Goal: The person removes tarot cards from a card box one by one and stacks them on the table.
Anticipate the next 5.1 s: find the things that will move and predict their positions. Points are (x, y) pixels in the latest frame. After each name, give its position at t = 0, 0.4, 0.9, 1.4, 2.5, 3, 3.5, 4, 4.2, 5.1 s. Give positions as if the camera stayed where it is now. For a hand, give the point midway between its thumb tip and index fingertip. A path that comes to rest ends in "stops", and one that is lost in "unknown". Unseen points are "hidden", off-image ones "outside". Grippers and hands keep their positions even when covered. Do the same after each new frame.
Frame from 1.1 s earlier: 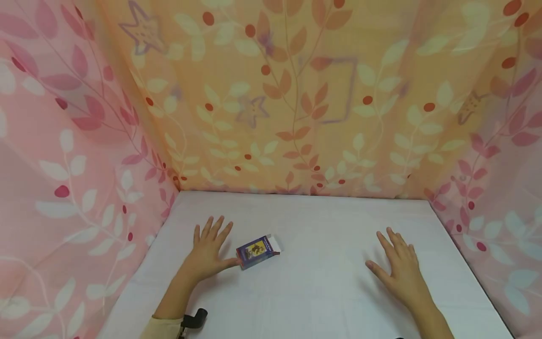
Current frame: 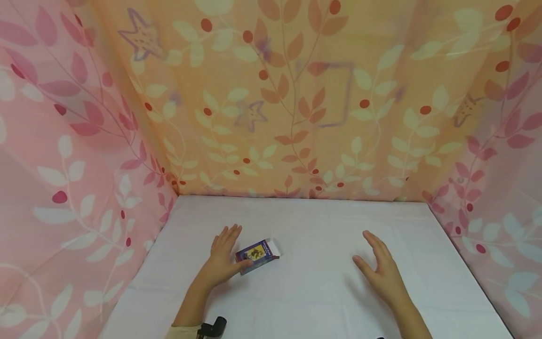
left hand: (245, 246) (248, 249) (247, 253) (246, 258) (249, 260) (251, 262) (255, 263) stops
right hand: (359, 247) (353, 248) (345, 248) (330, 247) (296, 253) (293, 253) (290, 254) (289, 256) (288, 257) (286, 260)

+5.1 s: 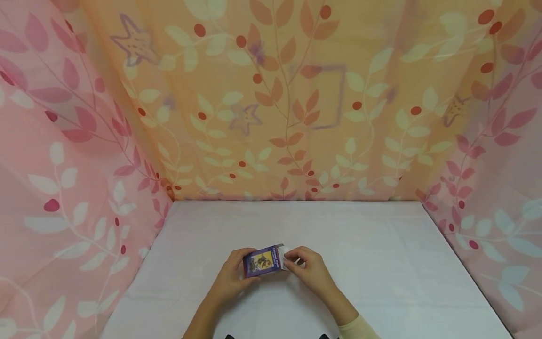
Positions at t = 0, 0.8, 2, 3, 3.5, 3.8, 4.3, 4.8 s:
dark blue striped tarot card: hidden hidden (283, 254) (287, 250) (290, 248) (293, 247) (297, 245) (305, 243)
right hand: (283, 262) (283, 266) (290, 259) (297, 251) (304, 246) (306, 245) (313, 241) (321, 233)

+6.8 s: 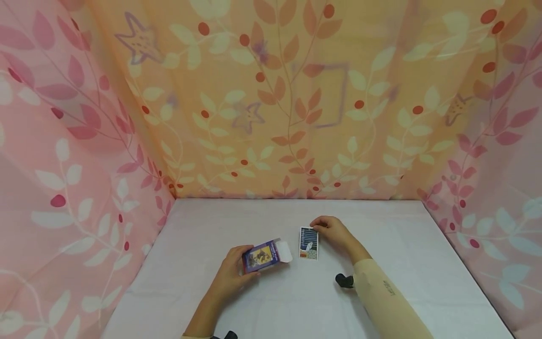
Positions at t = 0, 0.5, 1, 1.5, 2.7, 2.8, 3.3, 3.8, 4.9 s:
right hand: (312, 228) (310, 230) (308, 230) (311, 228) (302, 237) (300, 239) (292, 249) (286, 255) (281, 261)

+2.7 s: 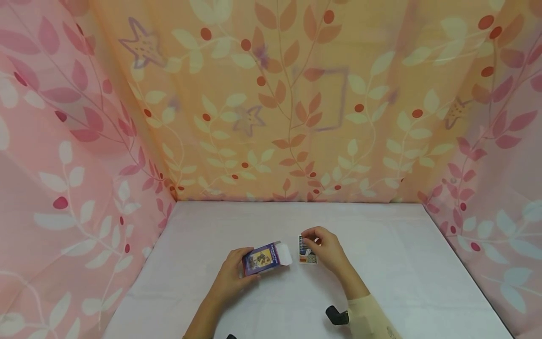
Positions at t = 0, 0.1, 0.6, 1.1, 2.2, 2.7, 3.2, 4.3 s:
right hand: (302, 239) (301, 241) (292, 251) (287, 258) (281, 264) (281, 264) (281, 264) (290, 255)

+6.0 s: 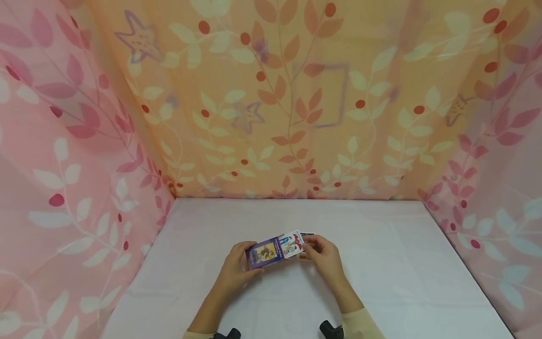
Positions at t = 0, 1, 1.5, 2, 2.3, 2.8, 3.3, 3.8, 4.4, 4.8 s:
white tarot card with colorful figures: (291, 244) (297, 240) (304, 236) (308, 233) (310, 233) (309, 234) (307, 238) (307, 242) stops
right hand: (302, 244) (313, 234) (320, 228) (323, 223) (323, 222) (320, 222) (316, 224) (314, 228) stops

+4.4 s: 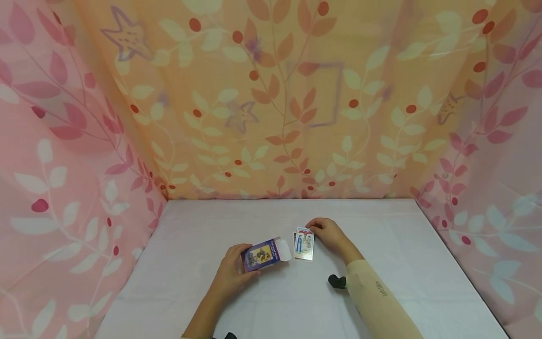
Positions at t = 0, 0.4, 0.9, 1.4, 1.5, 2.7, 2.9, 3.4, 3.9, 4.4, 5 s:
right hand: (309, 229) (308, 230) (308, 231) (307, 231) (306, 231) (310, 233) (310, 236) (305, 243) (301, 249) (297, 252) (289, 255)

